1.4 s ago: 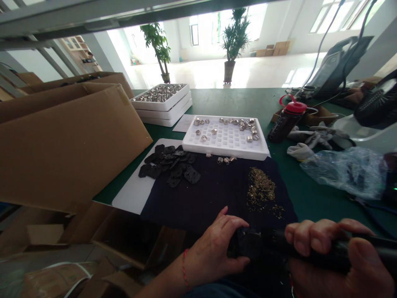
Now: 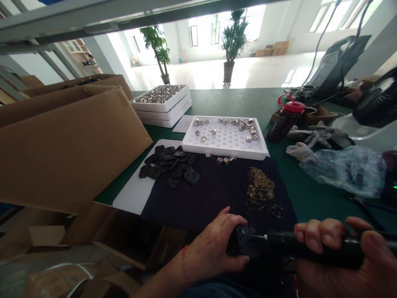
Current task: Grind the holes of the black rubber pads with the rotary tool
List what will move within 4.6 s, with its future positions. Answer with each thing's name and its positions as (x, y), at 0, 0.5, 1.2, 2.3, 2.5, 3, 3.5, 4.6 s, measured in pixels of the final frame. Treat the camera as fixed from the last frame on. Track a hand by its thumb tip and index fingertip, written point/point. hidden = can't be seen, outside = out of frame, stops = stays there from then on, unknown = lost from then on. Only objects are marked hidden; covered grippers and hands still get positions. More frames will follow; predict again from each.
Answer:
black electric rotary tool: (340, 250) (327, 240) (331, 242) (304, 238) (329, 242) (326, 236) (316, 232) (366, 235)
right hand: (362, 231)/(348, 227) (344, 222)/(327, 217) (349, 226)/(330, 222) (259, 213)/(274, 222) (303, 213)/(313, 207) (295, 210)/(306, 210) (285, 206)/(298, 211) (359, 216)/(374, 213)

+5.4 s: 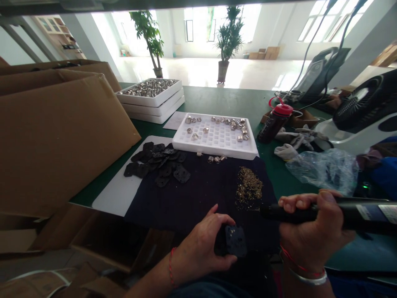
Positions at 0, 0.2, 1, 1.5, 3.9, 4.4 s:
black electric rotary tool: (332, 213) (330, 218) (298, 249) (293, 241) hidden (321, 228)
small shiny metal knob: (199, 153) (199, 153) (199, 153) (199, 153) hidden (201, 163)
left hand: (232, 257)/(235, 225) (234, 260)/(234, 223) (239, 265)/(235, 221) (239, 265)/(235, 223) (205, 159)/(204, 154) (200, 168)/(199, 168)
right hand: (314, 193)/(320, 198) (318, 200)/(327, 204) (290, 230)/(308, 229) (276, 215)/(291, 222) unknown

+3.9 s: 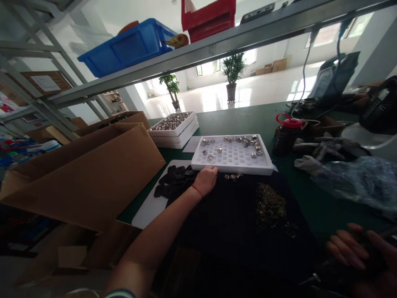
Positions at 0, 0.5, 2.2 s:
small shiny metal knob: hidden (218, 182) (253, 248)
left hand: (222, 177)/(220, 173) (218, 187)/(217, 186) (249, 258)/(255, 225)

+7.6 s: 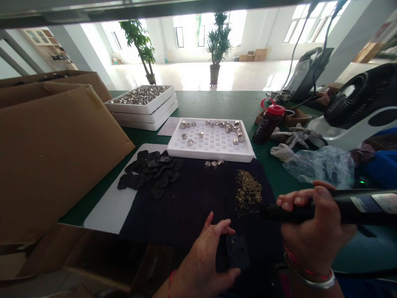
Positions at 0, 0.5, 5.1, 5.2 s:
left hand: (228, 268)/(231, 222) (230, 269)/(232, 223) (240, 274)/(234, 240) (240, 274)/(235, 240)

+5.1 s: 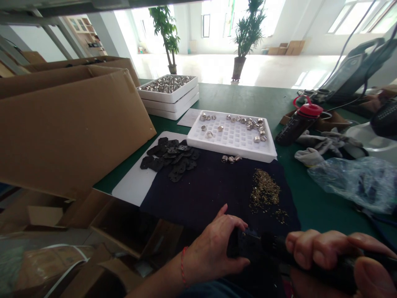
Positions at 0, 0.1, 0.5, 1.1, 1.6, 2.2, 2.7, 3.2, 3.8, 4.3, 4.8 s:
black electric rotary tool: hidden hidden (333, 259) (329, 239) (355, 238) (350, 224) (347, 267) (339, 271) (330, 259) (329, 259) (361, 244)

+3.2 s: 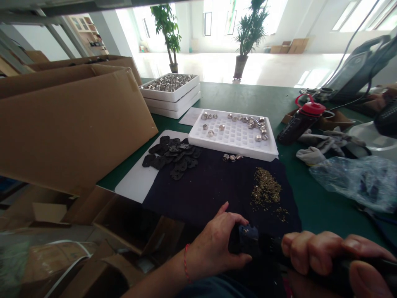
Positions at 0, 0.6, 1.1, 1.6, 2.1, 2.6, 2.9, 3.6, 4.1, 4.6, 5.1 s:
black electric rotary tool: (338, 265) (329, 253) (328, 253) (361, 240) (345, 221) (348, 236) (333, 232) (327, 221) (329, 222) (324, 221) (328, 224)
right hand: (354, 257)/(348, 252) (307, 228)/(324, 241) (277, 220)/(291, 238) (352, 222)/(368, 216) (328, 201)/(337, 199) (359, 221)/(354, 216) (332, 207)/(329, 209) (323, 199)/(320, 202) (324, 199)/(323, 203) (319, 199)/(315, 203) (323, 202)/(321, 205)

